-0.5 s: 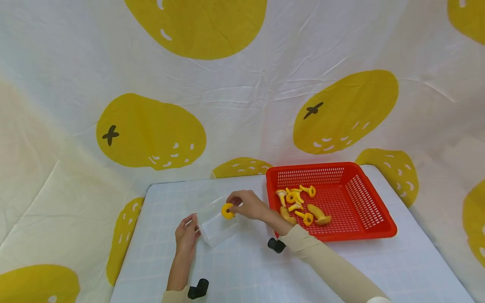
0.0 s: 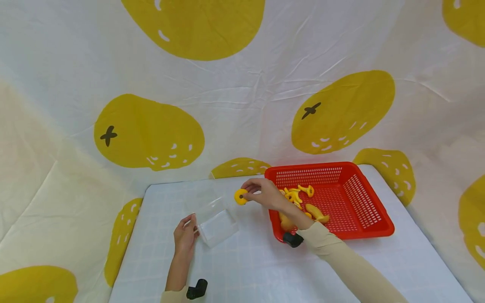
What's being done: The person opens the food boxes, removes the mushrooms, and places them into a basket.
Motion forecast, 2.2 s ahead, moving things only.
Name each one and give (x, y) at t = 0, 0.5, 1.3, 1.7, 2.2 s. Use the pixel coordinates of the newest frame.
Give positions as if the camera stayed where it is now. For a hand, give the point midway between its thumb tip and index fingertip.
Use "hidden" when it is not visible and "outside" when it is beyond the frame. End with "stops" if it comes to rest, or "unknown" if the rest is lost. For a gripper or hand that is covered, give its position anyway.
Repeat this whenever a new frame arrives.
small yellow chanterelle mushroom: (241, 197) (269, 190) (306, 194) (309, 199) (304, 199)
right hand: (241, 195) (271, 188) (309, 194) (312, 199) (308, 200)

